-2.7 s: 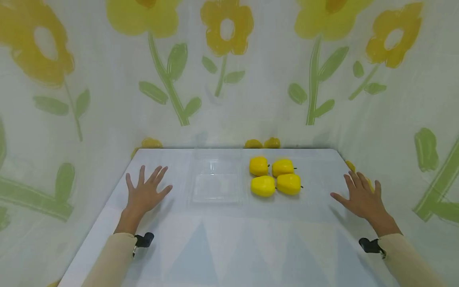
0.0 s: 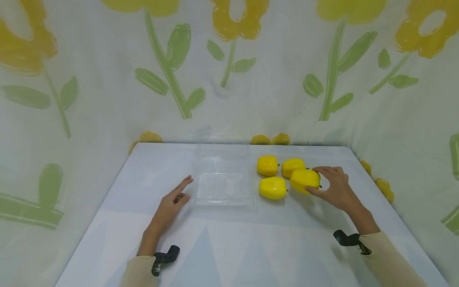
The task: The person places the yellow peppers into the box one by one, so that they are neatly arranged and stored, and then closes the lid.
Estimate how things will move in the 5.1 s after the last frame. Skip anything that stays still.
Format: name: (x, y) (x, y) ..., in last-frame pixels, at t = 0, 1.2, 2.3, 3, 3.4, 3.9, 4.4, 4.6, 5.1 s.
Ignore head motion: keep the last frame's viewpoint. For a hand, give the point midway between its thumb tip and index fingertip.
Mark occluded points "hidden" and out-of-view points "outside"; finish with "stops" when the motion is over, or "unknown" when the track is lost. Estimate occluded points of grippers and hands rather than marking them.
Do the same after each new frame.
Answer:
yellow bell pepper: (305, 181) (288, 170) (271, 166) (260, 166) (254, 167) (246, 166) (239, 167) (236, 167) (230, 167)
right hand: (308, 180) (291, 170) (275, 167) (263, 166) (257, 166) (249, 166) (241, 167) (239, 167) (232, 167)

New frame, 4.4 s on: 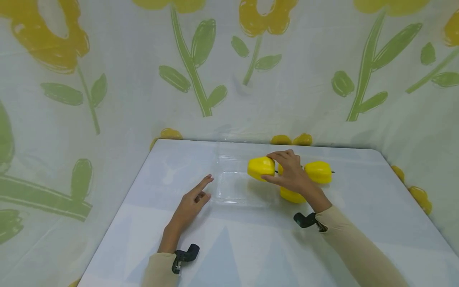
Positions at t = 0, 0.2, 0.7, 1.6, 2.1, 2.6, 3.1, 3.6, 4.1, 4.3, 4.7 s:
yellow bell pepper: (261, 168) (258, 169) (252, 168) (239, 169) (235, 170) (231, 172) stops
right hand: (264, 168) (261, 168) (253, 168) (240, 169) (235, 170) (232, 171) (229, 171) (230, 171) (244, 169) (253, 169) (270, 175)

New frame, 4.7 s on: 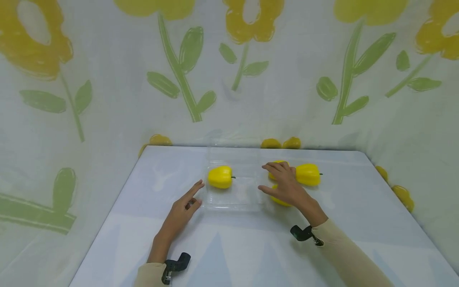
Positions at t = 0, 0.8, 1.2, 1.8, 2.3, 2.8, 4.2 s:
yellow bell pepper: (280, 197) (280, 197) (280, 197) (288, 194) (288, 193) (291, 189) (275, 175)
right hand: (259, 178) (275, 185) (282, 188) (285, 192) (287, 192) (290, 188) (276, 175)

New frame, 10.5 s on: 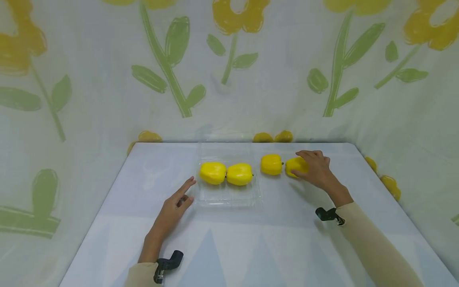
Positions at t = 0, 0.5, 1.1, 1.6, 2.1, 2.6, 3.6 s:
yellow bell pepper: (296, 167) (296, 167) (297, 166) (297, 165) (295, 167) (289, 168) (272, 165)
right hand: (293, 163) (296, 163) (297, 164) (297, 164) (295, 166) (289, 167) (273, 166)

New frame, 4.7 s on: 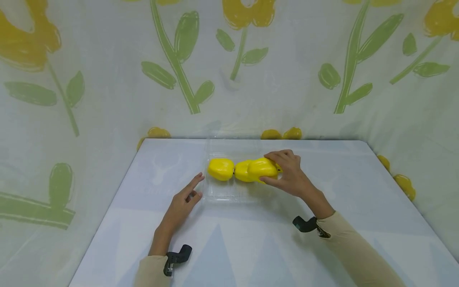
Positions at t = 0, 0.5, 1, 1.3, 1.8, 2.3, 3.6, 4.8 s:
yellow bell pepper: (263, 170) (255, 172) (248, 173) (243, 174) (232, 175) (227, 178) (220, 182) (220, 186)
right hand: (261, 169) (254, 171) (247, 172) (241, 173) (230, 174) (225, 177) (218, 182) (219, 183)

